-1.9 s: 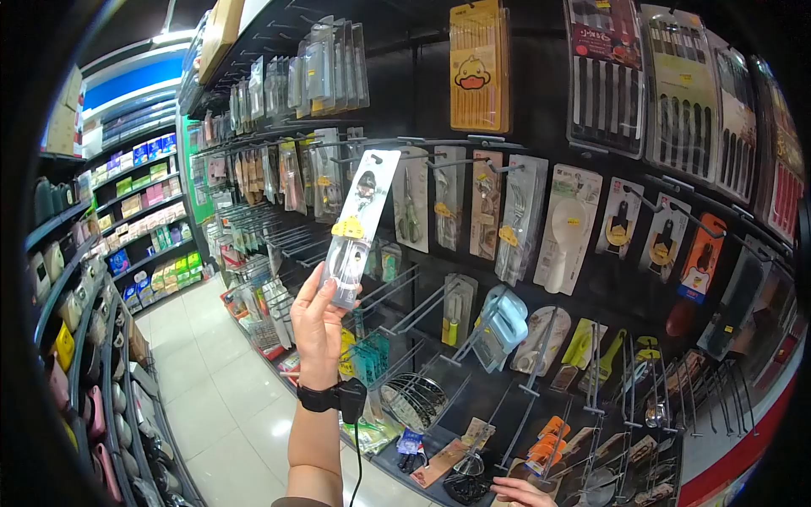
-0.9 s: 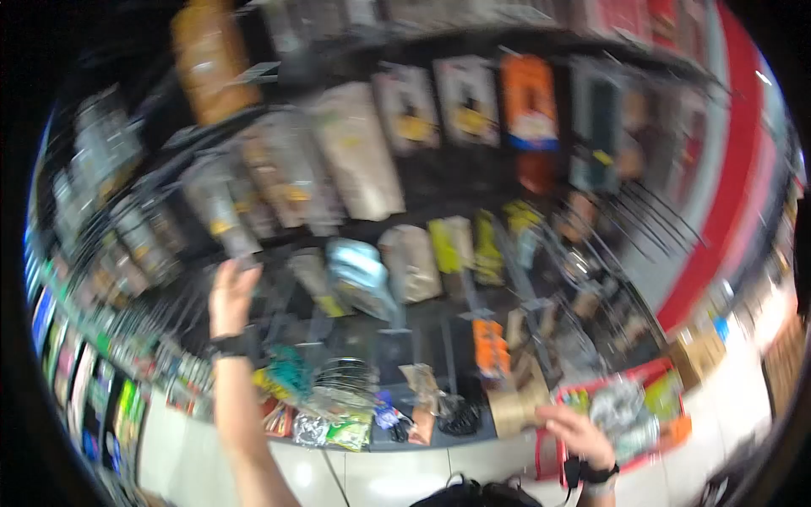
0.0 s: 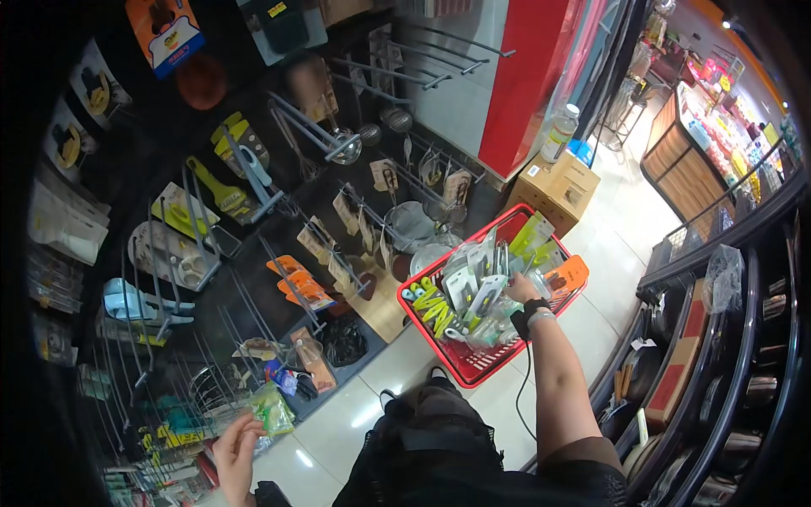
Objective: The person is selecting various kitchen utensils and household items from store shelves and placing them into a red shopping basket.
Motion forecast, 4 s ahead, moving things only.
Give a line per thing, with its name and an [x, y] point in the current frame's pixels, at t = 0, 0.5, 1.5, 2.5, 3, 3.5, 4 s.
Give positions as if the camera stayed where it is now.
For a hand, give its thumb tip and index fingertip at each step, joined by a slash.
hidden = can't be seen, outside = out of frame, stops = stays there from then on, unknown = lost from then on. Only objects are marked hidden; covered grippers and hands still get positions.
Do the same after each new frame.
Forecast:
bunch of green-label floss pick bags: [497, 319] [516, 302] [534, 286] [347, 400] [240, 475] outside outside
left hand: [248, 433]/[249, 417] [286, 420]/[281, 397] [391, 371]/[389, 352] [351, 387]/[371, 353] [294, 438]/[304, 396] [240, 497]/[207, 460] outside/[179, 491]
right hand: [504, 289]/[514, 276] [537, 315]/[553, 280] [542, 274]/[546, 274] [378, 329]/[371, 322] [283, 401]/[284, 394] [237, 485]/[235, 435] outside/[201, 480]

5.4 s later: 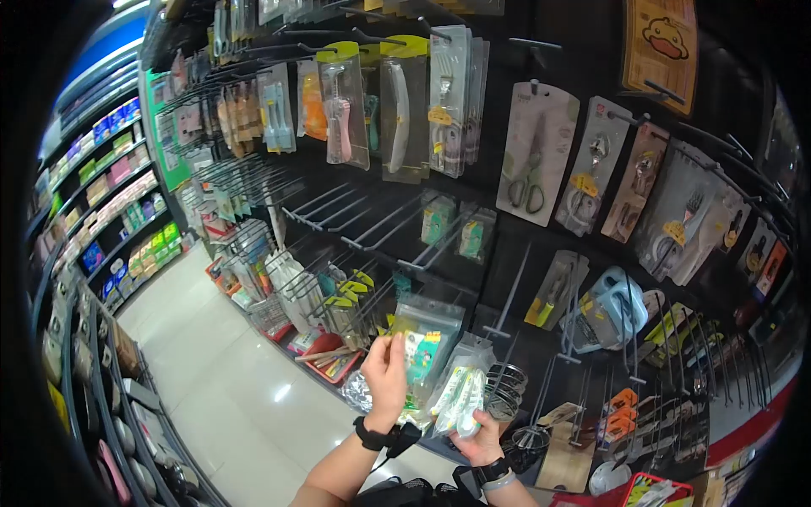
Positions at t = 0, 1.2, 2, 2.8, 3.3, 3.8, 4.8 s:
bunch of green-label floss pick bags: [461, 390] [482, 373] [463, 373] [421, 381] [445, 380] [461, 380] [467, 366]
green-label floss pick bag: [423, 345] [446, 284] [468, 233] stops
green-label floss pick bag: hidden hidden hidden [370, 283] [376, 278] [426, 236] [428, 225]
left hand: [402, 332]/[404, 341] [428, 272]/[430, 284] [444, 319]/[451, 320] [354, 256]/[361, 266] [358, 249]/[363, 260] [412, 205]/[416, 216] [410, 281]/[416, 285]
right hand: [475, 412]/[461, 389] [485, 400]/[481, 375] [465, 390]/[468, 368] [423, 399]/[424, 371] [448, 397]/[447, 373] [463, 398]/[470, 371] [449, 385]/[460, 360]

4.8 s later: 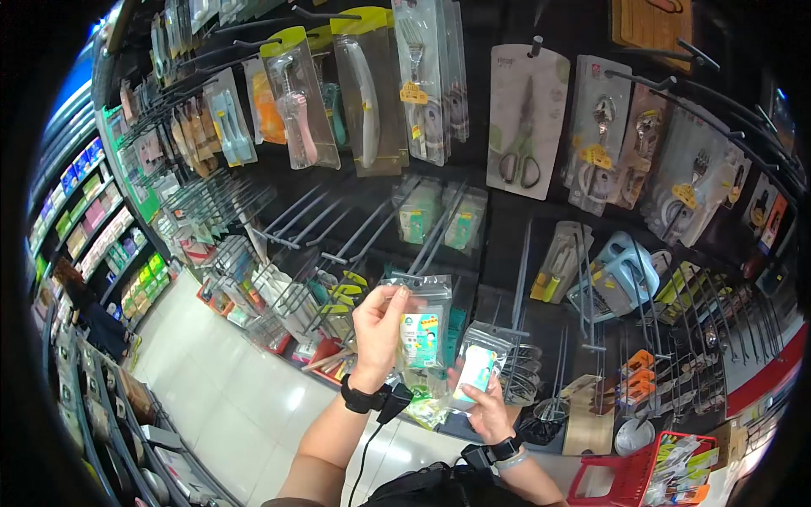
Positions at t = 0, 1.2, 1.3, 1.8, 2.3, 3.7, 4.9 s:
bunch of green-label floss pick bags: [479, 366] [494, 383] [489, 380] [424, 363] [422, 315] hidden hidden
green-label floss pick bag: [422, 326] [460, 245] [456, 239] [456, 239] [456, 239] hidden hidden
left hand: [403, 290]/[411, 292] [442, 214]/[438, 214] [437, 235]/[431, 233] [404, 316]/[411, 320] [404, 275]/[408, 277] [447, 420]/[448, 424] [578, 487]/[576, 483]
right hand: [463, 390]/[470, 360] [480, 400]/[489, 371] [477, 398]/[487, 370] [429, 400]/[444, 362] [448, 400]/[458, 367] [597, 503]/[600, 495] [658, 479]/[671, 485]

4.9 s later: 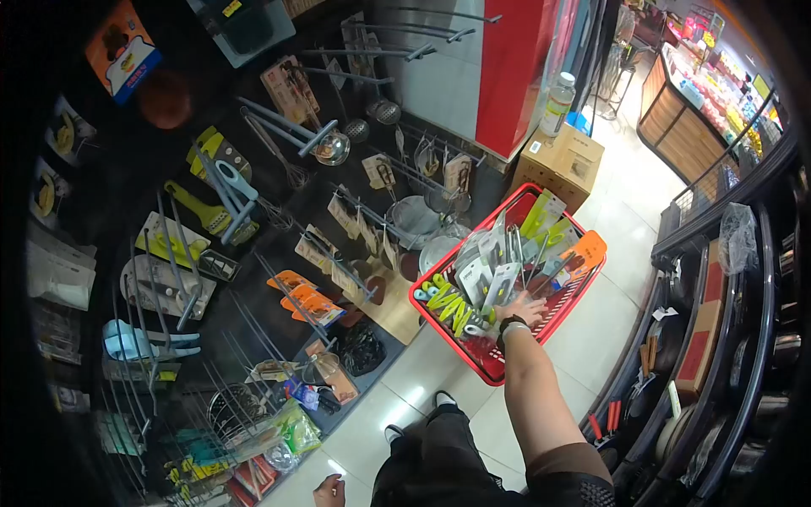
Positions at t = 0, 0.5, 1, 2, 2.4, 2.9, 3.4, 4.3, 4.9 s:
bunch of clear floss pick bags: hidden hidden [517, 311] [318, 409] [236, 480] outside outside [191, 504] [190, 502]
left hand: [340, 482]/[338, 475] [347, 476]/[345, 471] [350, 462]/[348, 457] [356, 461]/[293, 423] outside/[233, 486] outside outside outside/[141, 501] [133, 497]/[134, 496]
right hand: [497, 308]/[529, 290] [504, 318]/[532, 285] [527, 298]/[562, 274] [333, 449]/[343, 378] outside/[240, 456] outside/[200, 502] outside/[186, 504] outside/[182, 489] outside/[181, 487]

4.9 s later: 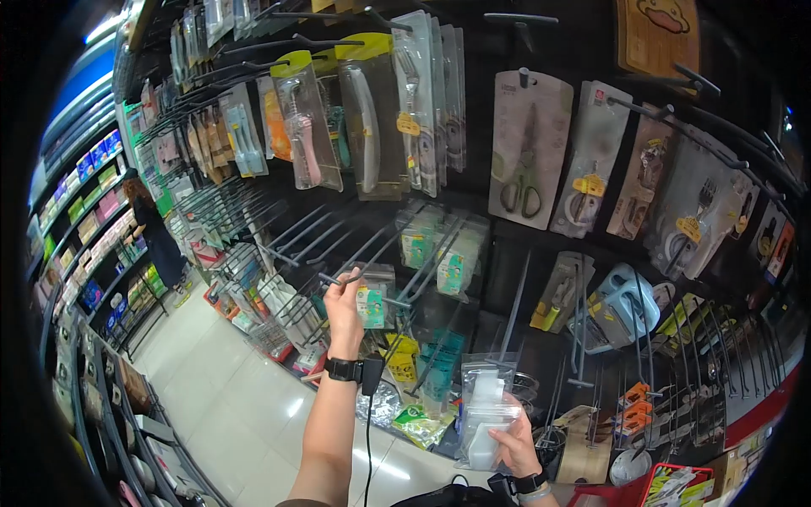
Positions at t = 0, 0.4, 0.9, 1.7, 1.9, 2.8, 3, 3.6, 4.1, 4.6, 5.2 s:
bunch of clear floss pick bags: [485, 412] [496, 419] [473, 424] [462, 446] [468, 445] [511, 427] [497, 425] [466, 435] [478, 437] [495, 431] [483, 438]
green-label floss pick bag: [371, 298] [410, 263] [412, 253] [412, 253] [412, 253] [412, 253] [412, 253] [412, 253] [412, 253] hidden hidden
green-label floss pick bag: hidden hidden hidden [403, 320] [404, 321] [457, 279] [448, 277] stops
green-label floss pick bag: hidden hidden hidden hidden hidden hidden hidden [355, 349] [348, 305] [399, 265] [402, 261]
left hand: [358, 272]/[360, 275] [394, 238]/[395, 236] [459, 386]/[478, 374] [430, 334]/[391, 305] [433, 334]/[394, 304] [475, 312]/[440, 288] [488, 393]/[498, 371] [373, 343]/[337, 314] [373, 302]/[331, 278] [412, 261]/[377, 238] [460, 411]/[469, 371]
right hand: [490, 433]/[501, 396] [500, 437]/[512, 401] [481, 435]/[479, 405] [472, 438]/[463, 409] [479, 435]/[469, 408] [527, 418]/[530, 396] [518, 416]/[516, 395] [479, 424]/[479, 404] [492, 425]/[493, 405] [508, 420]/[511, 401] [490, 431]/[499, 397]

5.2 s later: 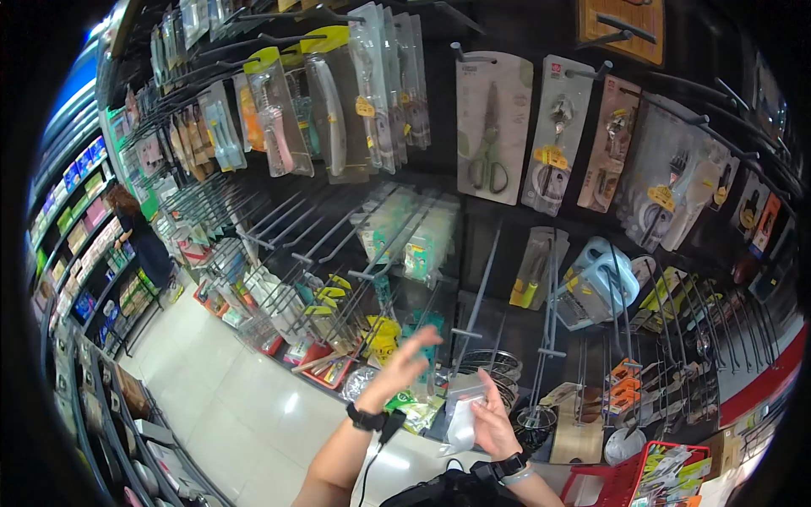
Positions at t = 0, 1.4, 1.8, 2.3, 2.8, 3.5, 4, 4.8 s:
bunch of clear floss pick bags: [464, 412] [396, 285] [427, 248] hidden hidden hidden hidden hidden
green-label floss pick bag: hidden hidden hidden hidden hidden [630, 506] [686, 488] [492, 399]
left hand: [439, 384]/[447, 344] [425, 283]/[368, 252] [449, 253]/[398, 223] [422, 387]/[424, 383] [505, 485]/[503, 477] [509, 503]/[510, 497] [580, 489]/[587, 480] [499, 412]/[465, 391]
right hand: [470, 404]/[479, 371] [480, 420]/[486, 400] [536, 460]/[546, 442] [596, 505]/[600, 496] [665, 495]/[663, 494] outside [687, 495]/[684, 495] [633, 449]/[620, 439]

